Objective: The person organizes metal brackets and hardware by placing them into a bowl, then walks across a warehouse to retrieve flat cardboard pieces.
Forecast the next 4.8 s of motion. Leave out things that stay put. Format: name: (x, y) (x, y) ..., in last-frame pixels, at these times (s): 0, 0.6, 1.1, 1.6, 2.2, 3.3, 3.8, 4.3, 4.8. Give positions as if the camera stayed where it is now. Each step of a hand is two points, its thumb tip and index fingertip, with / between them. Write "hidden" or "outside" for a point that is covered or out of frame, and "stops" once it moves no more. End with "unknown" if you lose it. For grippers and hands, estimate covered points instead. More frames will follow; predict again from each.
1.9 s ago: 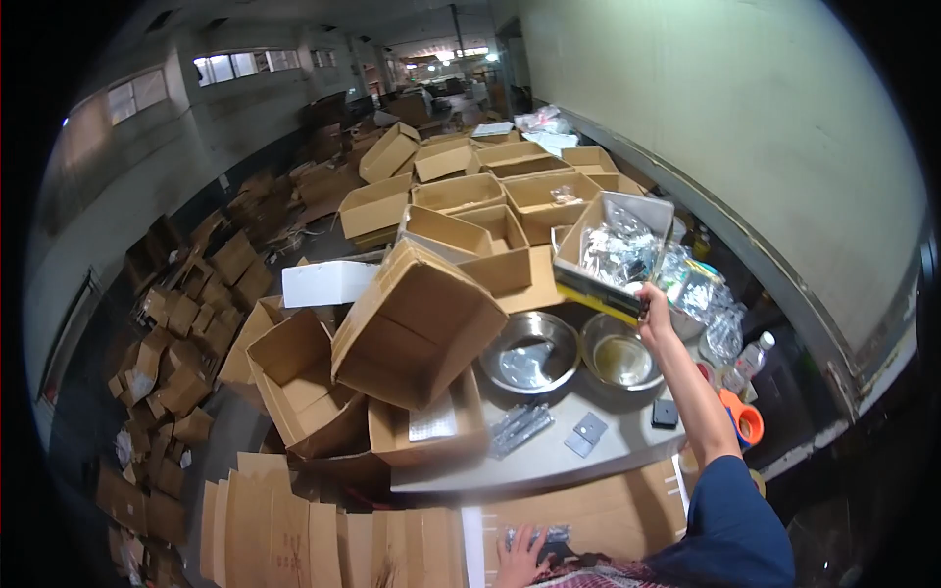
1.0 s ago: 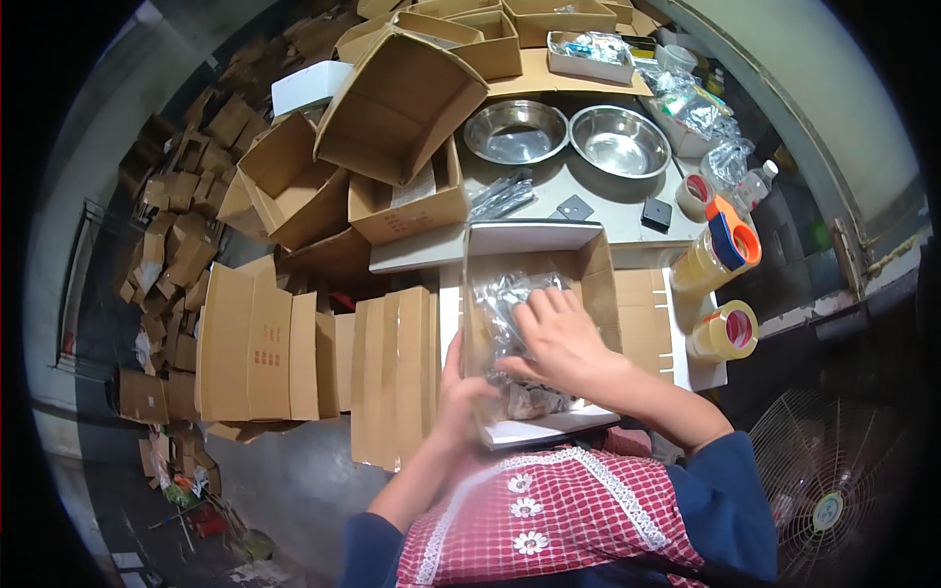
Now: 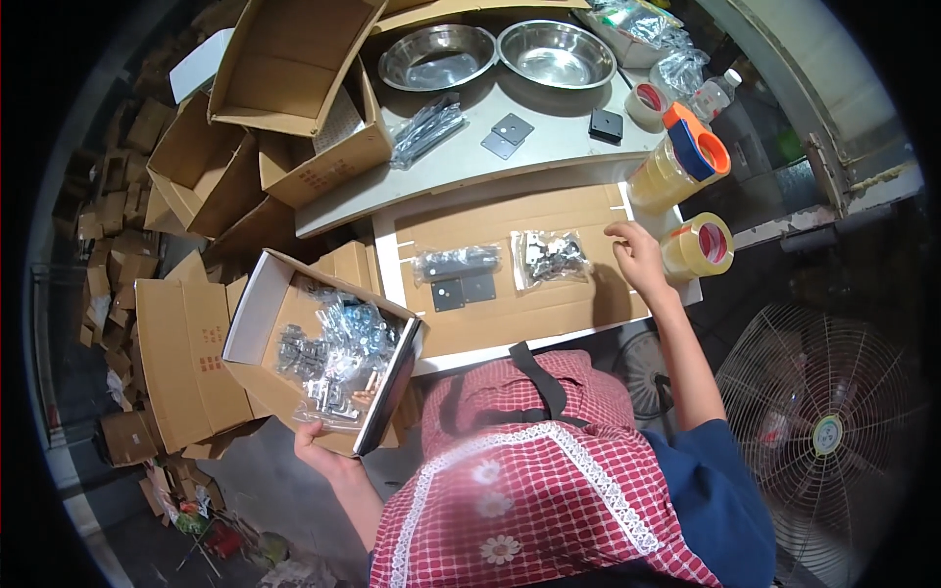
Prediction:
yellow and black cardboard box: (324, 353) (334, 357) (335, 353) (358, 333) (423, 312) (410, 318) (386, 335) (369, 358) (373, 357)
small blue packet: hidden hidden hidden hidden hidden (438, 319) (475, 241) (510, 246) (512, 257)
clear bag of metal brackets: hidden hidden hidden hidden (390, 302) (379, 306) (358, 323) (349, 337) (356, 331)
small bag of wooden dowels: (368, 388) (377, 397) (371, 392) (404, 394) (462, 382) (451, 383) (432, 386) hidden hidden
left hand: (316, 423)/(308, 395) (328, 428)/(316, 398) (328, 422)/(318, 392) (339, 416)/(335, 382) (395, 398)/(372, 352) (391, 402)/(365, 358) (378, 418)/(363, 382) (358, 435)/(341, 399) (359, 432)/(343, 398)
right hand: (617, 246)/(609, 232) (564, 270)/(577, 264) (569, 271)/(577, 276) (574, 262)/(560, 241) (479, 305)/(447, 284) (449, 303)/(430, 297) (491, 220)/(476, 217) (520, 233)/(511, 223) (526, 274)/(522, 274)

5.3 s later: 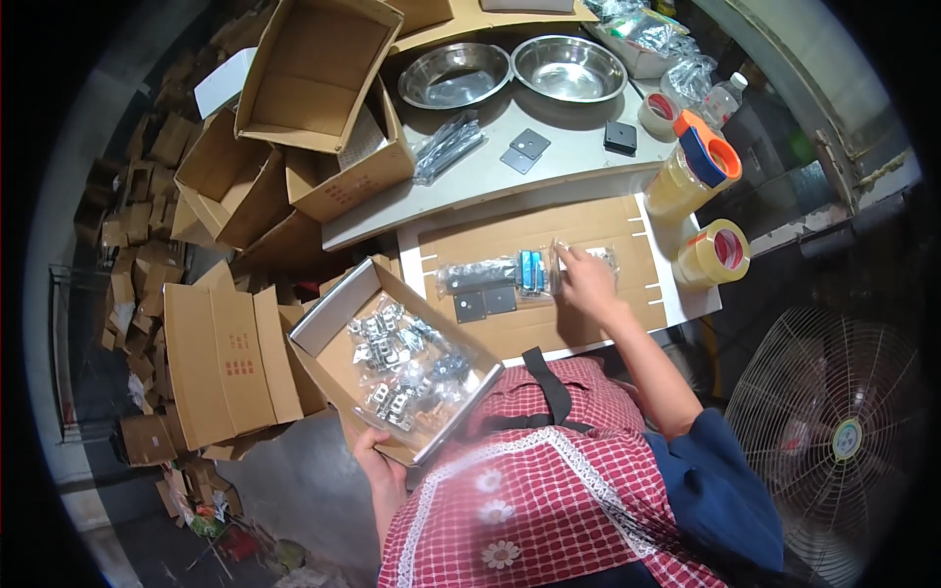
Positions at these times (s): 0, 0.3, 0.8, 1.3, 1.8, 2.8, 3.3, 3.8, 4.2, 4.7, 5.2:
yellow and black cardboard box: (396, 360) (403, 354) (416, 340) (423, 339) (399, 348) (346, 386) (421, 329) (418, 330) (414, 334) (417, 341) (403, 343)
clear bag of metal brackets: (588, 266) (571, 261) (563, 261) stops
clear bag of metal brackets: (385, 337) (390, 331) (409, 315) (422, 296) (442, 279) (473, 293) (489, 285) stops
clear bag of metal brackets: hidden hidden hidden (423, 372) (401, 384) (357, 418) (416, 384) (513, 254) (620, 253) (607, 254) (594, 257)
clear bag of screws: hidden hidden hidden hidden hidden (381, 368) (414, 344) (447, 320) (446, 330) (452, 333) (439, 334)
small bag of wooden dowels: hidden hidden (457, 402) (472, 396) (449, 408) (404, 429) (472, 395) (461, 392) (442, 393) stops
left hand: (383, 433)/(367, 399) (386, 427)/(377, 395) (399, 419)/(368, 377) (410, 417)/(375, 373) (386, 425)/(363, 391) (348, 458)/(337, 426) (399, 415)/(376, 368) (395, 415)/(376, 377) (381, 406)/(377, 379) (392, 416)/(388, 390) (384, 423)/(375, 393)
right hand: (569, 274)/(558, 251) (587, 271)/(569, 249) (490, 289)/(457, 273) (417, 280)/(409, 276) (484, 245)/(468, 250) (504, 294)/(501, 268) (410, 372)/(397, 366) (555, 210)/(537, 206) (635, 218)/(632, 228) (622, 266)/(607, 241) (604, 268)/(592, 244)

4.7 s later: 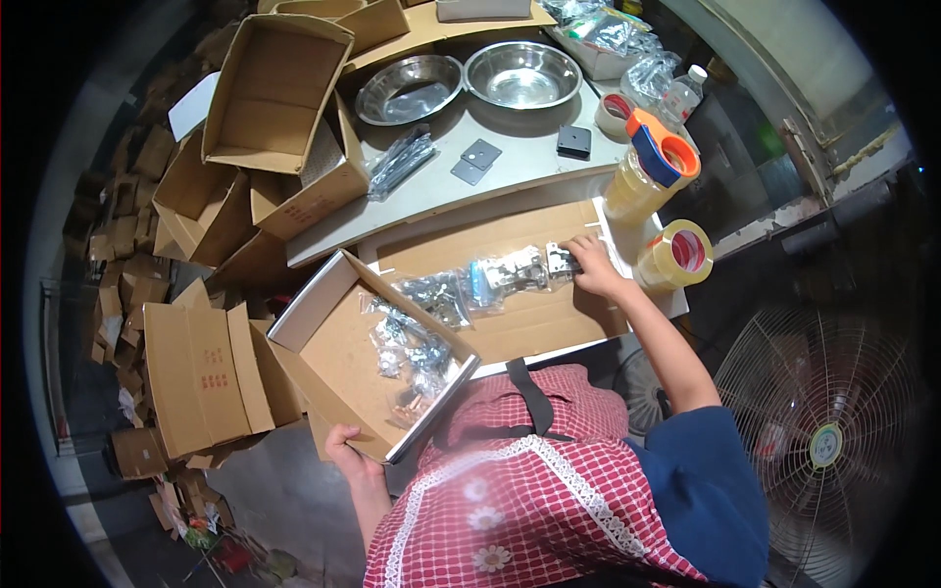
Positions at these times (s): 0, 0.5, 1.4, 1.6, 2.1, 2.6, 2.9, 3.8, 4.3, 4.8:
yellow and black cardboard box: (372, 356) (360, 358) (399, 332) (394, 316) (402, 273) (456, 262) (444, 245) (336, 183) outside outside
clear bag of screws: (406, 347) (395, 347) (447, 378) (455, 338) (508, 290) (523, 300) stops
small bag of wooden dowels: (412, 407) (407, 410) (426, 384) (431, 377) (445, 337) hidden hidden (492, 331) stops
small bag of white parts: hidden hidden hidden hidden hidden hidden hidden (534, 303) (571, 291) (584, 311)
left hand: (351, 427)/(348, 403) (345, 434)/(337, 406) (372, 402)/(347, 353) (379, 390)/(338, 335) (402, 328)/(331, 280) (435, 324)/(385, 257) (426, 323)/(380, 257) (286, 245)/(279, 220) outside/(277, 7) (448, 259)/(453, 237)
right hand: (579, 272)/(562, 247) (559, 275)/(546, 251) (467, 387)/(434, 364) (459, 352)/(440, 323) (501, 315)/(485, 279) (453, 343)/(431, 326) (476, 338)/(472, 321) (528, 310)/(528, 295) (567, 289)/(573, 281) (582, 303)/(585, 298)

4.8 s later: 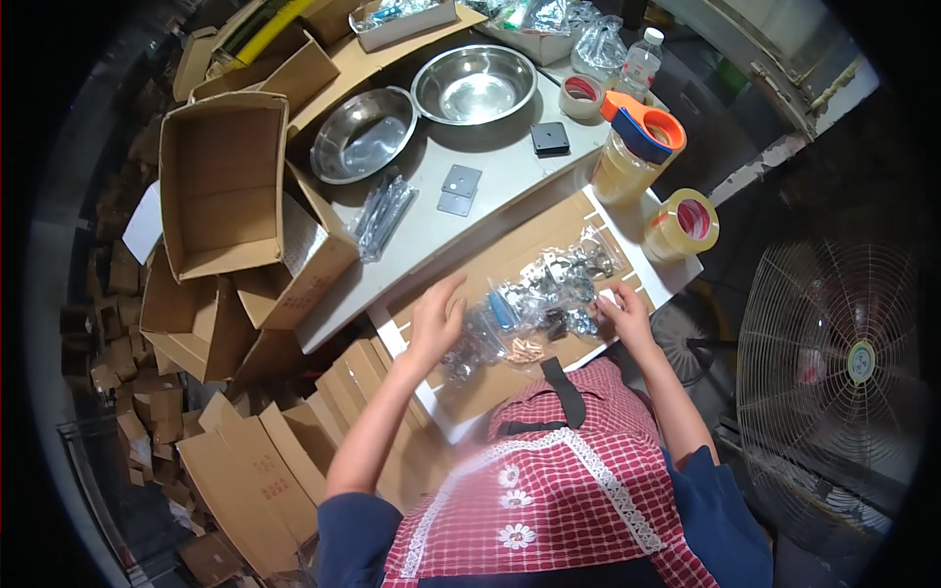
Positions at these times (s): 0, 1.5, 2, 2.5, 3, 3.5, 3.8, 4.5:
small bag of wooden dowels: (525, 350) (431, 326) (435, 340) (460, 336) (466, 330) (453, 339) stops
small bag of white parts: (604, 303) (575, 321) (553, 324) (493, 327) hidden hidden hidden hidden
small bag of bluish screws: (582, 320) (582, 320) (582, 320) (582, 320) (582, 320) (578, 315) (579, 309) (577, 246)
left hand: (462, 301)/(460, 277) (444, 330)/(431, 321) (471, 362)/(472, 329) (474, 346)/(456, 320) (472, 345)/(463, 317) (465, 347)/(449, 325) (507, 340)/(506, 315) (508, 366)/(514, 346)
right hand: (600, 297)/(601, 290) (579, 313)/(578, 302) (551, 323)/(551, 310) (501, 331)/(494, 311) (502, 349)/(498, 341) (581, 323)/(585, 301) (579, 327)/(588, 318) (587, 243)/(582, 242)

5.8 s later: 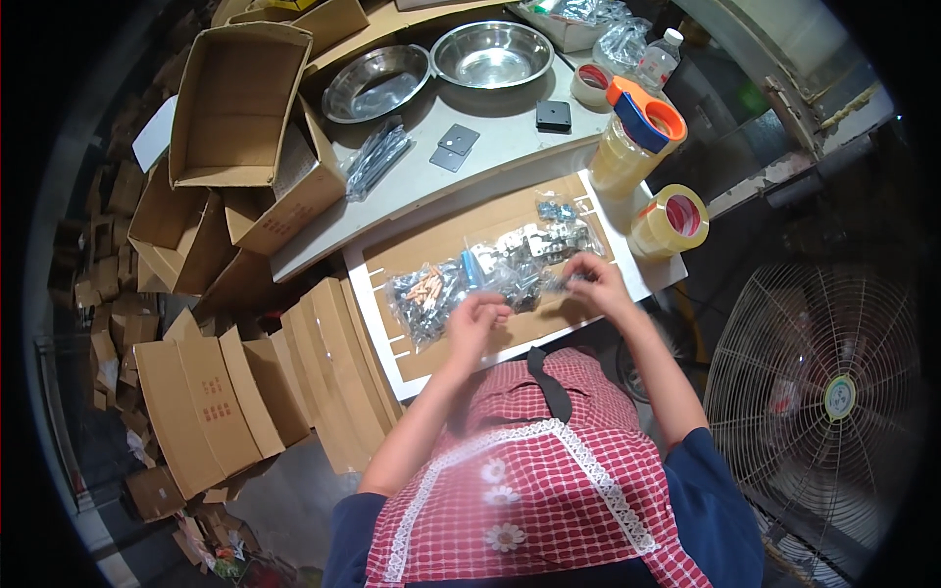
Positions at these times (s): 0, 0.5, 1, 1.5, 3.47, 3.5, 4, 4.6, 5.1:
clear bag of screws: (520, 281) (508, 281) (509, 278) (513, 279) (480, 286) (473, 286) (524, 267) (529, 280) (529, 280)
left hand: (496, 308)/(500, 299) (492, 301)/(482, 294) (469, 287)/(462, 286) (496, 316)/(492, 295) (464, 294)/(460, 283) (474, 296)/(469, 285) (444, 235)/(444, 224) (439, 246)/(435, 230) (438, 260)/(435, 251)
right hand: (568, 289)/(564, 273) (537, 309)/(528, 292) (566, 269)/(573, 267) (534, 291)/(531, 265) (502, 289)/(493, 259) (496, 294)/(487, 264) (520, 234)/(503, 230) (590, 224)/(578, 213) (566, 222)/(558, 217)

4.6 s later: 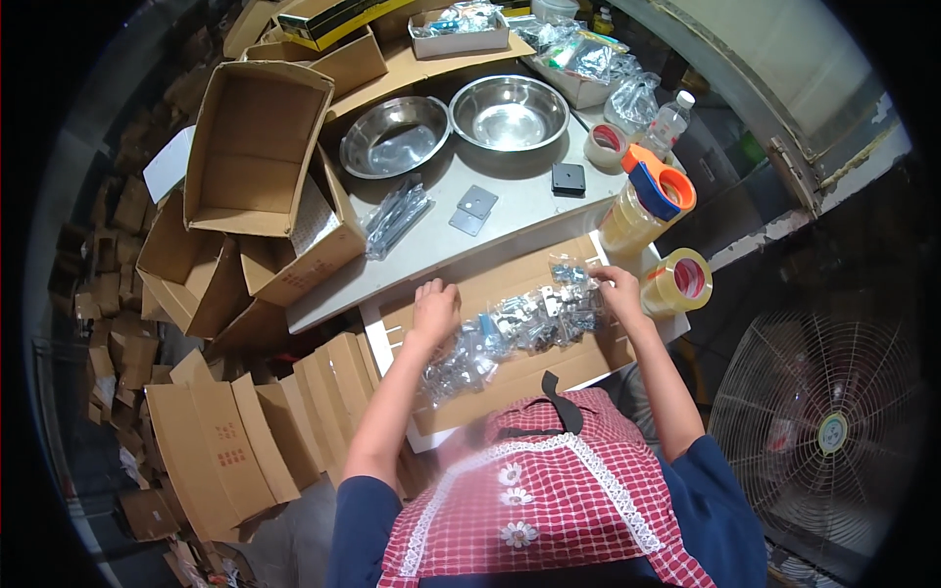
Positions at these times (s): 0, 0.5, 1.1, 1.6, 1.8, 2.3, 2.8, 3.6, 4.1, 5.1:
flat die-cut cardboard sheet: (507, 332) (506, 345) (511, 351) (512, 359) (510, 353) (507, 349) (507, 352) (506, 347) stops
left hand: (454, 303)/(451, 286) (456, 318)/(453, 309) (462, 335)/(461, 315) (470, 345)/(471, 329) (482, 345)/(474, 317) (509, 374)/(481, 332) (504, 366)/(482, 340) (480, 437)/(443, 394) (474, 429)/(441, 382) (466, 437)/(420, 394)
right hand: (600, 283)/(589, 272) (577, 282)/(570, 277) (555, 393)/(533, 383) (558, 396)/(539, 385) (551, 381)/(536, 371) (520, 350)/(529, 348) (512, 336)/(513, 316) (550, 385)/(552, 341) (498, 392)/(475, 359) (597, 346)/(612, 300)

